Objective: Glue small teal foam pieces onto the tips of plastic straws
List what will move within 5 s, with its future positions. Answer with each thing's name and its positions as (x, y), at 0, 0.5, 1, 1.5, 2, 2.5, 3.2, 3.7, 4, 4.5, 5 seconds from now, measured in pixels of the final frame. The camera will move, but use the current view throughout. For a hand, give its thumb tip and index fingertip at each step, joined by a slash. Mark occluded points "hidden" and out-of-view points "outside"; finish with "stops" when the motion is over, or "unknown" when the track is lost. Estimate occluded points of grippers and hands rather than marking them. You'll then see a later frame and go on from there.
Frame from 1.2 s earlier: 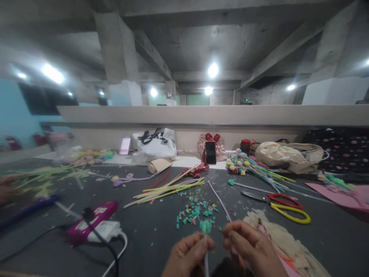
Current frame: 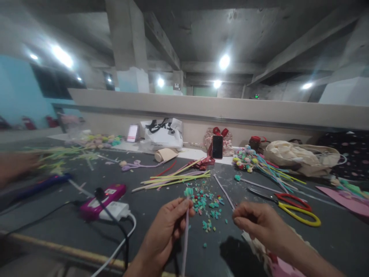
pile of small teal foam pieces: (206, 204) (206, 204) (206, 204) (204, 206) (203, 211) stops
left hand: (192, 203)/(194, 212) (190, 207)/(193, 214) (193, 210)/(194, 219) (193, 211)/(194, 223) (192, 211)/(193, 222) (189, 208)/(190, 216) (190, 210)/(191, 216) stops
right hand: (238, 223)/(238, 229) (229, 202)/(222, 203) (230, 201)/(226, 206) (222, 211)/(219, 213) (217, 213)/(215, 219) (212, 206)/(208, 210) (226, 205)/(221, 208) (232, 218)/(227, 218) (225, 223)/(222, 228) (229, 217)/(223, 214) (228, 213)/(223, 218)

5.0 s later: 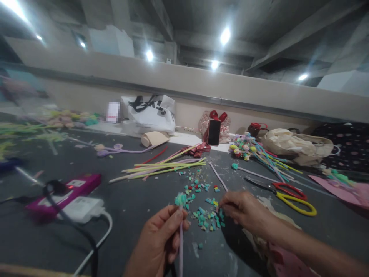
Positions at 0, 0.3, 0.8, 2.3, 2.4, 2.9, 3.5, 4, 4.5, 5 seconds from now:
lilac straw with teal foam tip: (181, 235) (181, 237) (181, 237) (182, 237) (182, 236) (196, 234) (201, 228) (197, 229) (198, 235) (200, 240)
small mint-teal foam piece: hidden hidden hidden (206, 202) (203, 203) (202, 210) (205, 204) (209, 202) (203, 208) (206, 213)
left hand: (185, 211)/(186, 218) (185, 211)/(186, 218) (184, 211)/(186, 219) (185, 211)/(186, 223) (185, 209)/(187, 224) (199, 209)/(201, 218) (206, 204)/(206, 215) (198, 200)/(201, 217) (203, 207)/(204, 226) (206, 212)/(206, 231)
right hand: (228, 208)/(221, 213) (212, 219)/(204, 221) (214, 203)/(206, 208) (214, 205)/(207, 207) (215, 206)/(206, 207) (207, 213)/(209, 218) (210, 208)/(206, 211) (214, 204)/(211, 208) (204, 204)/(208, 215) (206, 210)/(211, 221)

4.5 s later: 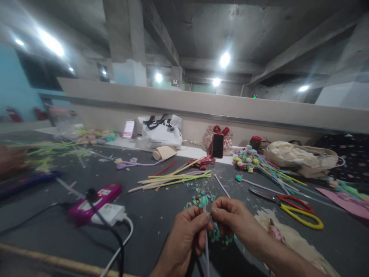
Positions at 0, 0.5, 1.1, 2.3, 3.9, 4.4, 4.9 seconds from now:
lilac straw with teal foam tip: (206, 236) (208, 240) (206, 241) (268, 255) (218, 215) (207, 217) (208, 218)
pink hot glue gun: (278, 237) (278, 237) (278, 237) (330, 266) hidden hidden hidden
left hand: (209, 212)/(211, 229) (212, 217)/(213, 233) (210, 214)/(211, 232) (277, 231)/(271, 233) (215, 223)/(217, 233) (200, 226)/(206, 234) (201, 227)/(207, 233)
right hand: (211, 209)/(214, 220) (212, 214)/(217, 225) (259, 221)/(254, 227) outside unknown

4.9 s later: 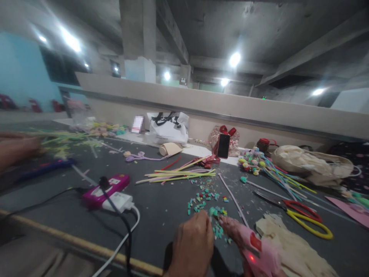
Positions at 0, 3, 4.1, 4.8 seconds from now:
lilac straw with teal foam tip: (212, 215) (243, 250) (262, 268) (260, 269)
pink hot glue gun: hidden (287, 240) (293, 264) (293, 264)
small mint-teal foam piece: hidden (255, 252) (290, 271) (269, 264)
left hand: (204, 222)/(209, 229) (255, 247)/(243, 262) (257, 268)/outside (247, 268)/outside

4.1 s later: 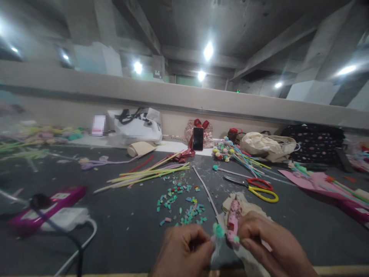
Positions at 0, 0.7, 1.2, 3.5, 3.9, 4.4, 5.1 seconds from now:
lilac straw with teal foam tip: (216, 244) (216, 245) (216, 247) (152, 231) (139, 231) (145, 235) (150, 228)
small mint-teal foam piece: (236, 239) (222, 239) (219, 242) hidden hidden hidden hidden
left hand: (212, 245)/(213, 259) (205, 248)/(211, 260) (206, 252)/(210, 266) (159, 209)/(164, 217) (148, 202)/(153, 208) (153, 208)/(157, 213) (157, 205)/(160, 223)
right hand: (243, 239)/(244, 250) (228, 236)/(230, 248) (223, 239)/(226, 250) (201, 240)/(199, 250) (211, 211)/(210, 218) (191, 200)/(187, 202) (185, 204)/(176, 204)

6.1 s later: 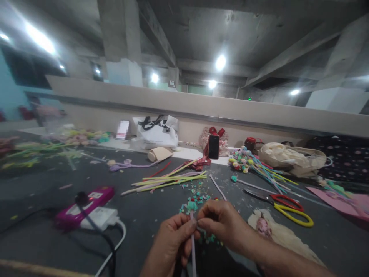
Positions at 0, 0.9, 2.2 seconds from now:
lilac straw with teal foam tip: (193, 240) (191, 245) (262, 262)
pink hot glue gun: (265, 231) (265, 231) (277, 250)
small teal foam piece: (197, 223) (196, 226) (269, 247)
left hand: (196, 218)/(196, 234) (194, 222)/(196, 240) (270, 241)/(267, 264)
right hand: (202, 224)/(200, 229) (197, 224)/(199, 235) (298, 273)/(282, 254)

